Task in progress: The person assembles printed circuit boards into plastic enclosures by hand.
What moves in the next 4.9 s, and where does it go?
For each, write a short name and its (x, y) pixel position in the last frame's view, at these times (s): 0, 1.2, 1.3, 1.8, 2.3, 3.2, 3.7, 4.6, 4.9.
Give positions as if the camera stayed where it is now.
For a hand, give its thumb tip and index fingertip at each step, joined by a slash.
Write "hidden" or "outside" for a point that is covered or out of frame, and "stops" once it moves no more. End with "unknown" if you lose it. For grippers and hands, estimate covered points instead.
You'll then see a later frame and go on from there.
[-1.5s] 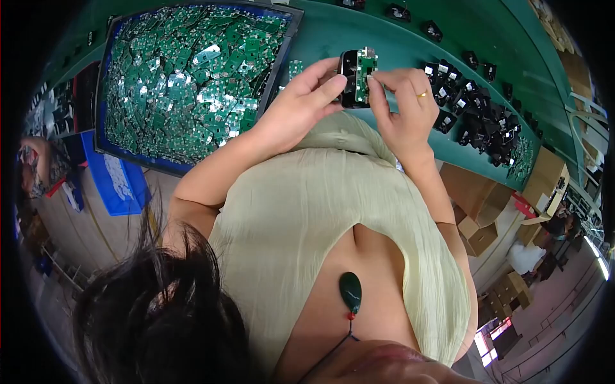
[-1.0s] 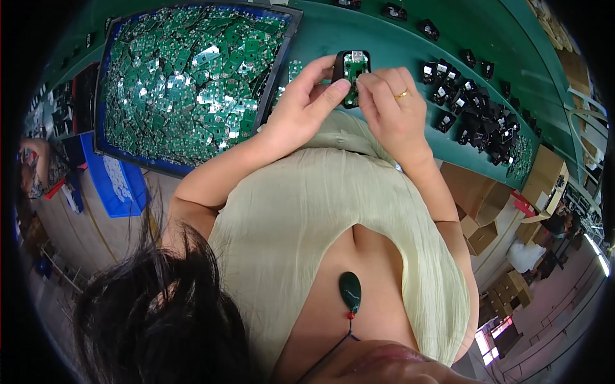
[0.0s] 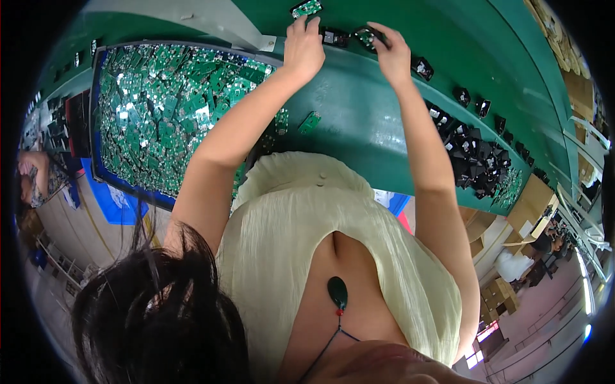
black plastic enclosure: (368, 38) (328, 94) stops
green circuit board: (366, 37) (328, 94) stops
black plastic enclosure: (333, 37) (304, 148) (306, 154) (308, 177) (316, 179) (308, 161) (308, 162) (307, 177) (307, 187)
green circuit board: (309, 122) (331, 121) (331, 130) (340, 183) (349, 185) (323, 203) (321, 200) (326, 194) (323, 201)
left hand: (325, 33)/(323, 18) (306, 134)/(311, 131) (308, 141)/(315, 135) (312, 161)/(325, 150) (321, 164)/(329, 151) (317, 139)/(315, 130) (316, 141)/(314, 132) (327, 166)/(328, 144) (321, 168)/(332, 161)
right hand: (375, 39)/(372, 23) (341, 117)/(342, 114) (346, 124)/(343, 117) (359, 165)/(362, 152) (364, 161)/(356, 155) (347, 172)/(348, 162) (346, 167)/(346, 158) (337, 169)/(342, 165) (347, 170)/(345, 171)

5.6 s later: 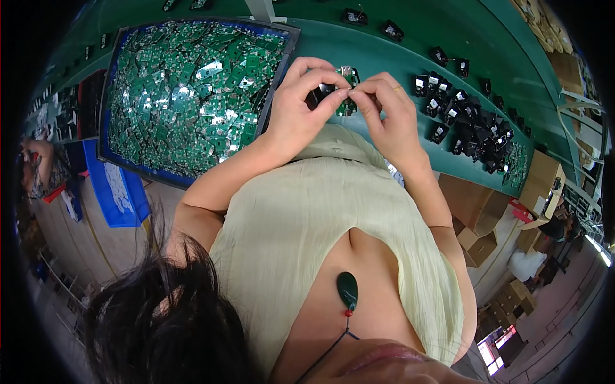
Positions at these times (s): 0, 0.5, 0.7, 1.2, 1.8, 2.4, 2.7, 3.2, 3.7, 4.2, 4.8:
black plastic enclosure: (327, 92) (327, 96) (328, 98) (326, 97) (326, 99) (326, 98) (327, 98) (330, 91) (336, 88) (330, 88) (339, 83)
green circuit board: (346, 93) (346, 101) (345, 105) (341, 99) (342, 96) (343, 95) (343, 94) (342, 84) (343, 80) (328, 107) (343, 87)
left hand: (343, 94)/(343, 85) (346, 102)/(345, 87) (345, 108)/(343, 88) (331, 99)/(337, 77) (330, 99)/(341, 75) (338, 101)/(340, 76) (337, 101)/(342, 75) (338, 96)/(339, 69) (332, 88)/(333, 61) (329, 87)/(333, 80) (321, 77)/(331, 65)
right hand: (355, 94)/(361, 92) (360, 99)/(364, 97) (361, 101)/(365, 95) (356, 107)/(363, 104) (354, 108)/(360, 103) (355, 106)/(361, 102) (355, 107)/(362, 103) (349, 100)/(352, 95) (349, 94)/(364, 67) (336, 120)/(347, 105) (350, 91)/(355, 88)

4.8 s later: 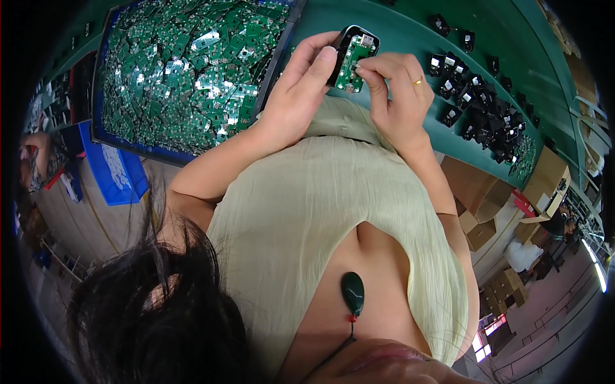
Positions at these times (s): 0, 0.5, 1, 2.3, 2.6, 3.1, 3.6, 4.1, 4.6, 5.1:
black plastic enclosure: (352, 58) (351, 56) (355, 33) hidden outside stops
green circuit board: (356, 62) (355, 52) (357, 29) hidden outside stops
black plastic enclosure: hidden hidden hidden (338, 7) (323, 34) (250, 50) (297, 71) (311, 57) (319, 50) (316, 56)
green circuit board: hidden hidden (300, 44) hidden hidden (298, 62) (325, 78) (355, 49) (357, 53) (340, 53)
left hand: (331, 50)/(343, 37) (347, 59)/(346, 37) (354, 35)/(349, 20) (337, 9)/(326, 5) (326, 40)/(316, 28) (244, 41)/(248, 42) (297, 60)/(297, 61) (311, 49)/(313, 48) (318, 45)/(319, 32) (321, 48)/(319, 33)
right hand: (363, 67)/(370, 65) (361, 66)/(367, 55) (356, 44)/(371, 16) outside (327, 24)/(321, 15) (301, 73)/(299, 48) (332, 81)/(333, 69) (364, 53)/(364, 44) (379, 56)/(376, 52) (359, 56)/(361, 54)

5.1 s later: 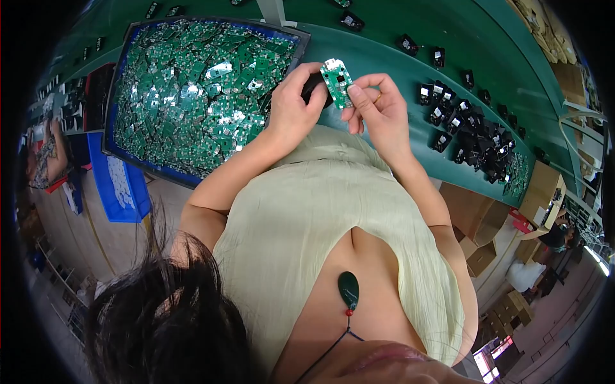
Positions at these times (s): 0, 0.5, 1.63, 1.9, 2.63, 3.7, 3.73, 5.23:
black plastic enclosure: (318, 88) (324, 101) (332, 98) (330, 99) (333, 97) (323, 86) (319, 85) (322, 60)
green circuit board: (338, 84) (346, 100) (349, 99) (346, 93) (348, 88) (331, 75) (328, 75) (325, 50)
left hand: (322, 81)/(321, 67) (341, 97)/(338, 88) (351, 103)/(350, 91) (343, 103)/(343, 70) (344, 104)/(349, 67) (335, 90)/(330, 56) (333, 86)/(327, 55) (315, 51)/(321, 39)
right hand: (354, 87)/(356, 85) (354, 90)/(361, 74) (361, 97)/(366, 93) (360, 99)/(366, 95) (362, 102)/(366, 95) (343, 87)/(347, 78) (345, 79)/(348, 71) (322, 62)/(334, 35)

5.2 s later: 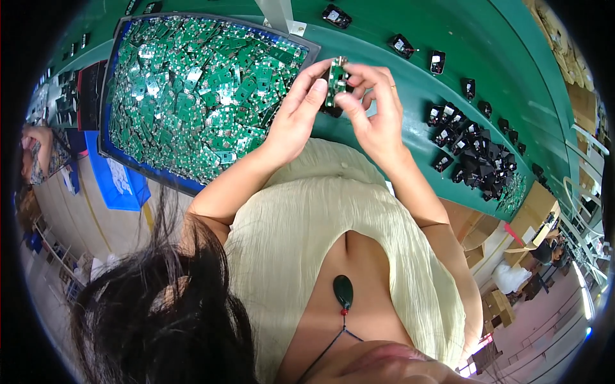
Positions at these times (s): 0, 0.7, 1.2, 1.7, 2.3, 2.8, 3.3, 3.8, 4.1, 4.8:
black plastic enclosure: (332, 91) (339, 116) (339, 105) (344, 112) (341, 101) (347, 77) (361, 19) (354, 11) (345, 20) (339, 11)
green circuit board: (336, 82) (339, 138) (335, 137) (348, 114) (349, 95) (349, 75) (361, 19) (354, 11) (344, 20) (339, 11)
black plastic enclosure: (336, 16) (336, 16) (336, 16) (336, 16) (336, 16) (336, 16) (333, 15) (331, 14) (322, 76) (222, 104)
left hand: (325, 82)/(333, 62) (345, 112)/(351, 100) (336, 113)/(340, 93) (331, 105)/(345, 90) (343, 105)/(341, 83) (345, 72)/(345, 59) (347, 6)/outside (319, 12)/(318, 8) (317, 82)/(313, 73) (221, 101)/(221, 96)
right hand: (332, 96)/(350, 66) (344, 129)/(352, 111) (344, 142)/(344, 132) (358, 119)/(358, 114) (352, 113)/(351, 104) (352, 84)/(361, 58) (368, 19)/(371, 2) (360, 9)/(353, 4) (350, 12)/(340, 9) (246, 95)/(241, 71)

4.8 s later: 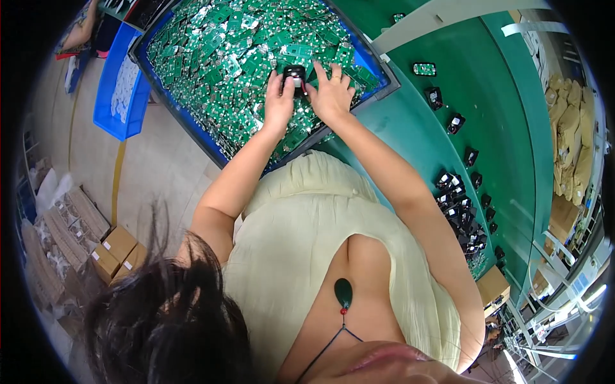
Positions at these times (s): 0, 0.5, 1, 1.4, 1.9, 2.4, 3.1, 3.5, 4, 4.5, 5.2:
black plastic enclosure: (294, 81) (343, 86) (395, 134) (388, 133) (396, 153) (382, 148) (399, 151) (400, 154) (399, 156) (399, 158) (400, 168)
handful of green circuit boards: (327, 82) (397, 131) (457, 182) (445, 192) stops
green circuit board: hidden hidden hidden hidden hidden (413, 149) (429, 169) (408, 177) (411, 169) (411, 168) (407, 172)
left hand: (288, 77)/(284, 73) (343, 78)/(346, 75) (397, 128)/(392, 126) (390, 126)/(386, 125) (392, 142)/(390, 142) (378, 144)/(379, 143) (398, 143)/(399, 141) (400, 144)/(400, 144) (401, 149)/(400, 147) (400, 150)/(402, 147) (406, 167)/(415, 158)
right hand: (308, 86)/(317, 63) (354, 87)/(357, 72) (408, 144)/(417, 138) (402, 156)/(410, 148) (386, 169)/(392, 162) (409, 156)/(413, 147) (431, 180)/(437, 169) (414, 193)/(428, 183) (416, 183)/(428, 174) (418, 179)/(427, 169) (417, 175)/(424, 176)

